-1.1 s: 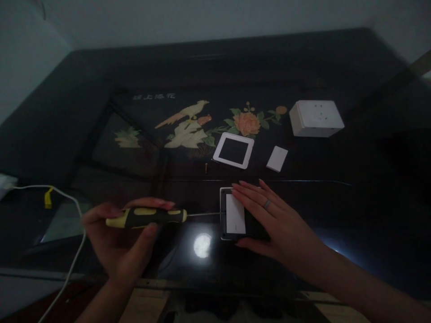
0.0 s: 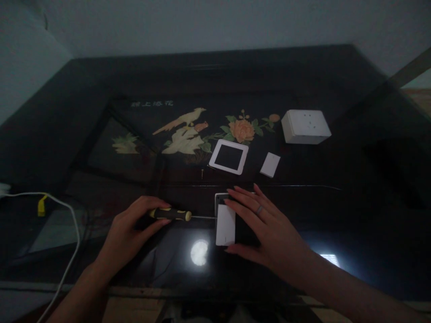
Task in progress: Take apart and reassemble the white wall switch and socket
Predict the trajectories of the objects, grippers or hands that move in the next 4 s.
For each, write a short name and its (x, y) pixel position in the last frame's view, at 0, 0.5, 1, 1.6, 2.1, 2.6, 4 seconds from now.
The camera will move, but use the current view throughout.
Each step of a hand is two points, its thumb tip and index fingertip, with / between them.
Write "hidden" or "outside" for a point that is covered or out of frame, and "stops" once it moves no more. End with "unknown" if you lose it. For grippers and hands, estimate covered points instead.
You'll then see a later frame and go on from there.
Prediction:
yellow and black screwdriver: (176, 214) (182, 170) stops
white switch rocker cover: (226, 224) (260, 168) (257, 170) stops
left hand: (169, 218)/(167, 209) (176, 173)/(170, 176) (183, 172)/(174, 173) (187, 178)/(185, 165) (226, 246)/(226, 190) (225, 245)/(227, 195) (227, 245)/(229, 194)
right hand: (225, 246)/(225, 203) (259, 178)/(265, 154) (260, 182)/(263, 155) (244, 240)/(237, 213) (247, 237)/(238, 213) (256, 240)/(245, 214) (258, 238)/(250, 221)

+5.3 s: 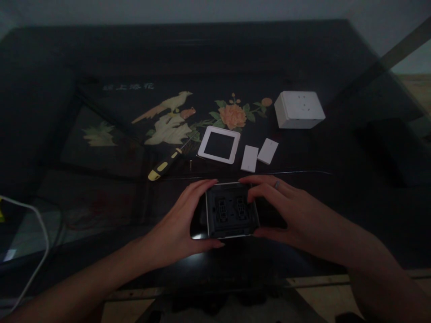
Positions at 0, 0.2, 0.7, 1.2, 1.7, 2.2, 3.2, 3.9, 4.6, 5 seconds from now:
small metal screw: (195, 155) (195, 155) hidden hidden hidden (214, 158) (245, 203) stops
left hand: (220, 242)/(217, 183) (219, 239)/(218, 184) (218, 240)/(217, 183) (211, 217)/(214, 184) (205, 205)/(209, 181) (202, 207)/(213, 190) (225, 235)/(225, 183) stops
right hand: (254, 226)/(249, 206) (255, 228)/(249, 207) (258, 194)/(248, 178) (207, 158)/(201, 154) (194, 158)/(192, 146) (213, 151)/(216, 151) (254, 205)/(249, 208) stops

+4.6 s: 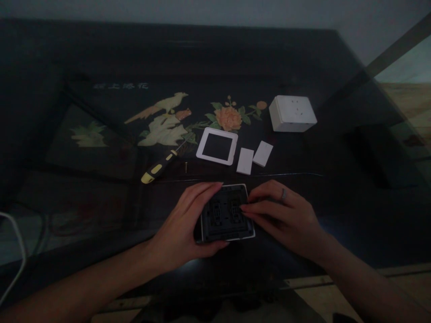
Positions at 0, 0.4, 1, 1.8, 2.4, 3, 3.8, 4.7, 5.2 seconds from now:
yellow and black screwdriver: (163, 162) (163, 162) (163, 162) (165, 164) (340, 161) (326, 187) (296, 198) hidden hidden
right hand: (248, 210)/(243, 212) (247, 209)/(244, 211) (250, 201)/(251, 200) (149, 163)/(145, 165) (333, 157)/(419, 103) (313, 195)/(383, 158) (271, 212)/(272, 183) unknown

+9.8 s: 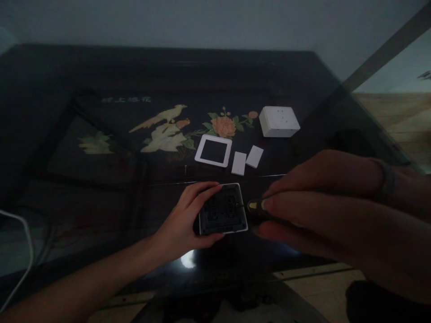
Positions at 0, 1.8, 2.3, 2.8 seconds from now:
yellow and black screwdriver: (268, 208) hidden (262, 209) (277, 200)

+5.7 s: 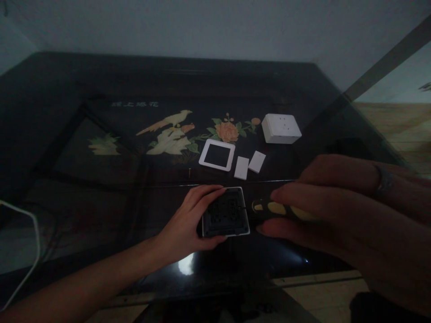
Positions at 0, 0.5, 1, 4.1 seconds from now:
yellow and black screwdriver: (280, 209) (276, 204) (277, 198) (276, 199)
right hand: (276, 215)/(268, 207) (282, 210)/(263, 202) (284, 201)/(246, 173) (260, 220)/(253, 183)

